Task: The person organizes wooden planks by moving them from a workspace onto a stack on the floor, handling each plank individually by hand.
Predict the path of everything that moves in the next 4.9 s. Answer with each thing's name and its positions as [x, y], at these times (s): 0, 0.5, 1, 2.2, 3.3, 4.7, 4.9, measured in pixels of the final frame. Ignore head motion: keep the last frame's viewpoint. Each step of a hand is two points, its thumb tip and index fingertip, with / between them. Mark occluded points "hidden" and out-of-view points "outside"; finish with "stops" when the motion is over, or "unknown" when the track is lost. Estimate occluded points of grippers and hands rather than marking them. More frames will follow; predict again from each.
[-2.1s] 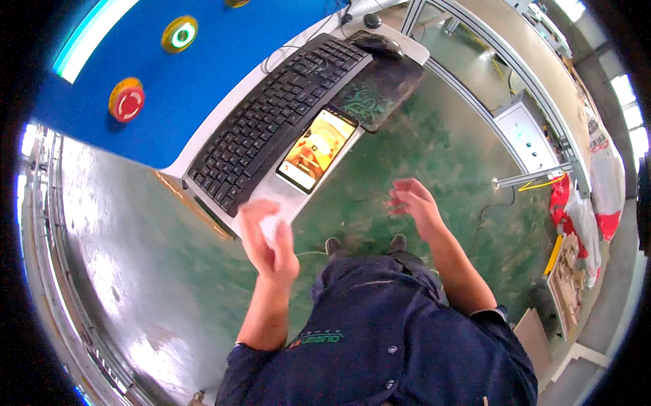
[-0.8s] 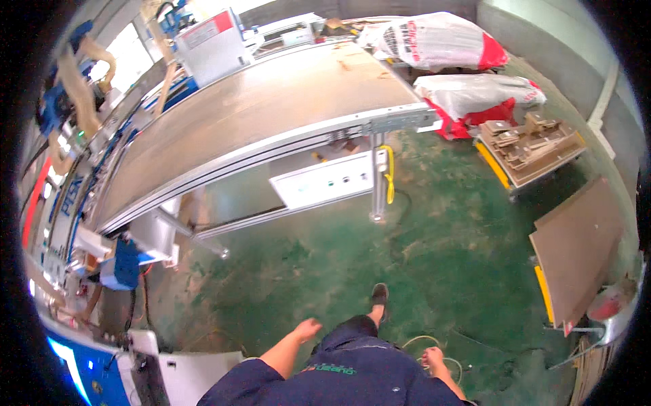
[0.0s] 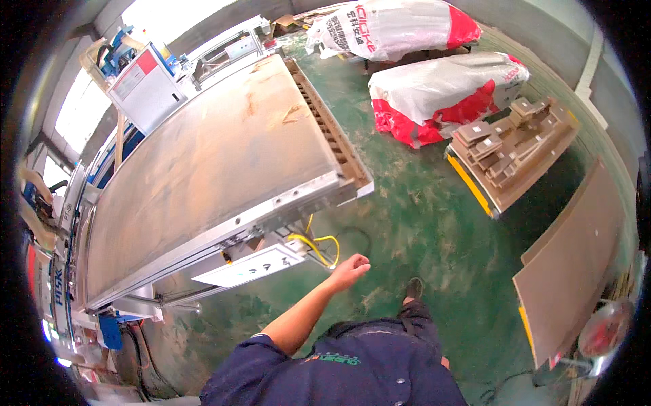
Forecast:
long thin wooden stick: hidden hidden [314, 119] [299, 98] [225, 117] [290, 78] [279, 75]
left hand: [368, 267]/[367, 263] [366, 154]/[360, 155] [336, 163]/[331, 170] [321, 138]/[314, 141] [239, 151]/[236, 155] [298, 115]/[297, 115] [287, 106]/[286, 109]
right hand: [431, 359]/[434, 360] [471, 205]/[469, 204] [458, 179]/[457, 182] [447, 171]/[446, 172] [454, 175]/[454, 178] [455, 170]/[454, 174] [455, 170]/[454, 173]

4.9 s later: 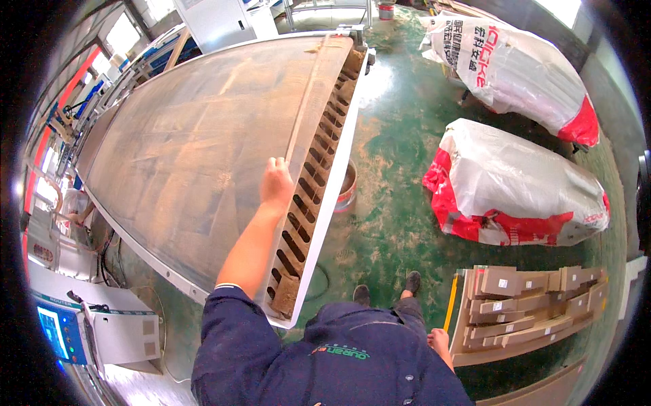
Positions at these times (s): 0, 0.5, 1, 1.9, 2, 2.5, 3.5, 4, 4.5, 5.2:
long thin wooden stick: [302, 107] [310, 84] [333, 82] [281, 127] [288, 124] [335, 86] [331, 100] [320, 98] [349, 77] [322, 116]
left hand: [285, 164]/[284, 166] [294, 131]/[293, 131] [315, 128]/[315, 128] [264, 195]/[262, 197] [269, 191]/[267, 193] [318, 129]/[316, 131] [308, 134]/[306, 134] [294, 146]/[292, 139] [332, 102]/[330, 99] [284, 156]/[287, 148]
right hand: [433, 330]/[431, 329] [431, 341]/[432, 339] [437, 351]/[434, 353] [441, 317]/[440, 316] [441, 316]/[440, 314] [433, 343]/[433, 342] [436, 338]/[434, 337] [436, 332]/[435, 330] [437, 355]/[436, 354] [445, 329]/[444, 327]

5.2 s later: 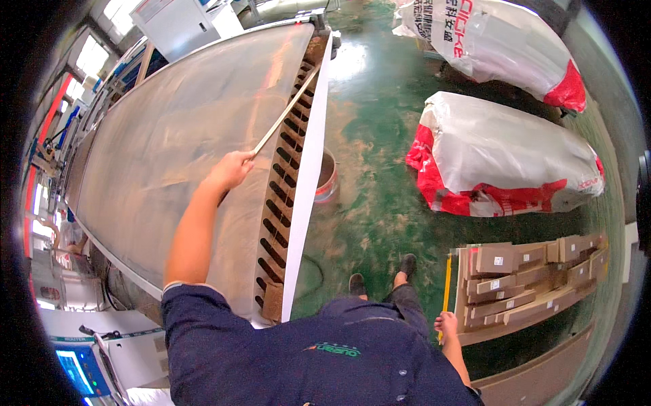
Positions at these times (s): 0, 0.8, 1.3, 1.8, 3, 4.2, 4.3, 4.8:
long thin wooden stick: [283, 116] [263, 146] [301, 72] [294, 81] [293, 108] [298, 103] [303, 96] [304, 103]
left hand: [250, 165]/[252, 155] [235, 216]/[234, 202] [289, 103]/[286, 101] [280, 112]/[279, 106] [293, 133]/[288, 131] [290, 145]/[289, 144] stops
right hand: [441, 314]/[440, 312] [430, 294]/[429, 293] [442, 326]/[441, 325] [438, 318]/[437, 318] [437, 325]/[436, 324] [446, 323]/[445, 321] [448, 324]/[447, 322] [449, 329]/[448, 327]

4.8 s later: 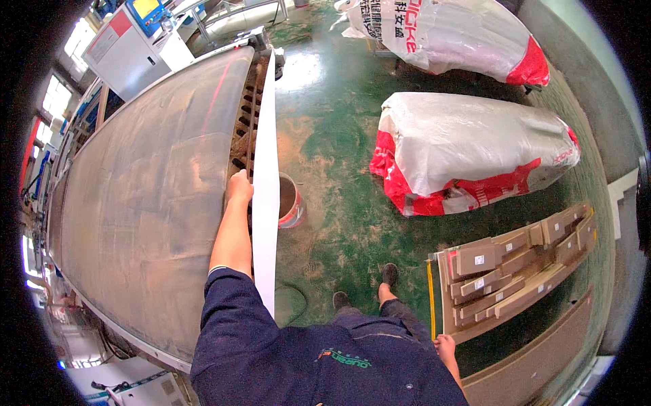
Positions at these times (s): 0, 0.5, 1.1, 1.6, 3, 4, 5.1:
long thin wooden stick: [250, 137] [250, 160] [250, 197] [238, 171] [251, 132] [250, 204] [247, 220]
left hand: [247, 182]/[245, 179] [243, 205]/[242, 200] [249, 257]/[245, 252] [241, 233]/[239, 228] [247, 177]/[243, 171] [247, 261]/[245, 256] [249, 280]/[246, 274]
right hand: [439, 336]/[438, 335] [438, 324]/[437, 322] [434, 313]/[431, 312] [432, 309]/[430, 308] [438, 327]/[436, 327] [434, 308]/[432, 307] [429, 304]/[428, 304]

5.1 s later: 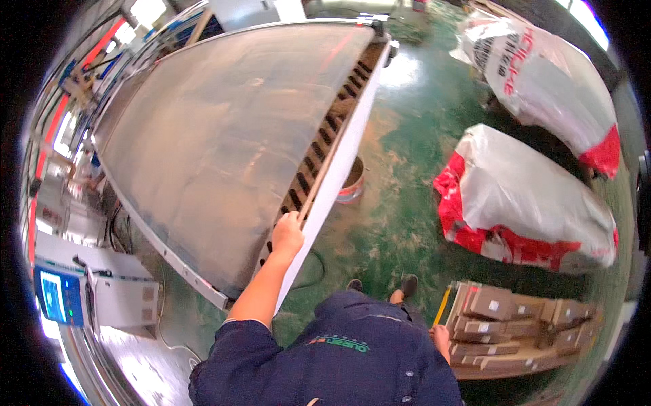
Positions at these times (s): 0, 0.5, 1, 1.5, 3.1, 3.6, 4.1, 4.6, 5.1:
long thin wooden stick: [323, 171] [329, 164] [335, 162] [330, 168] hidden hidden hidden hidden hidden
left hand: [299, 223]/[299, 217] [305, 235]/[304, 229] [316, 234]/[308, 228] [315, 234]/[305, 228] [413, 189]/[409, 191] [395, 164]/[391, 168] [425, 120]/[420, 127] [425, 56]/[423, 60] [405, 64]/[403, 69]
right hand: [435, 325]/[433, 325] [437, 317]/[436, 318] [434, 312]/[432, 313] [429, 322]/[427, 323] [491, 233]/[490, 233] [486, 164]/[486, 167] [479, 81]/[478, 82] [480, 84]/[480, 85] [454, 55]/[452, 55]

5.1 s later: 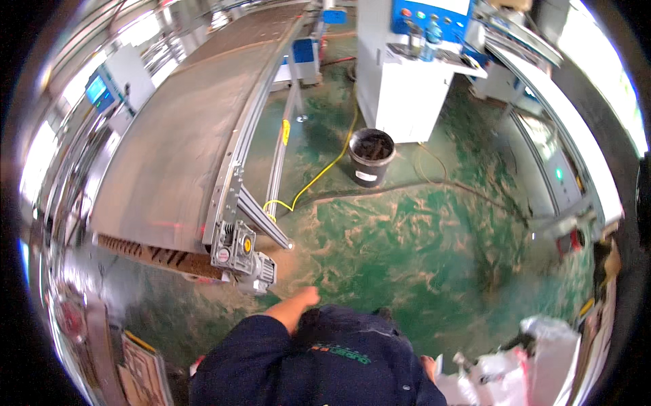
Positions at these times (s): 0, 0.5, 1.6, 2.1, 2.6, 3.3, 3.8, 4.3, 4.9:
left hand: [326, 299]/[324, 298] [330, 322]/[331, 323] [314, 158]/[313, 162] [311, 94]/[312, 97] [287, 54]/[284, 55] [266, 70]/[259, 75] [258, 60]/[256, 65] [256, 50]/[253, 56] [265, 45]/[264, 48]
right hand: [421, 363]/[423, 360] [437, 273]/[435, 271] [385, 174]/[386, 177] [356, 136]/[356, 138] [359, 99]/[359, 102] [296, 41]/[295, 41] [288, 47]/[283, 46] [289, 43]/[285, 42] [297, 32]/[295, 31]

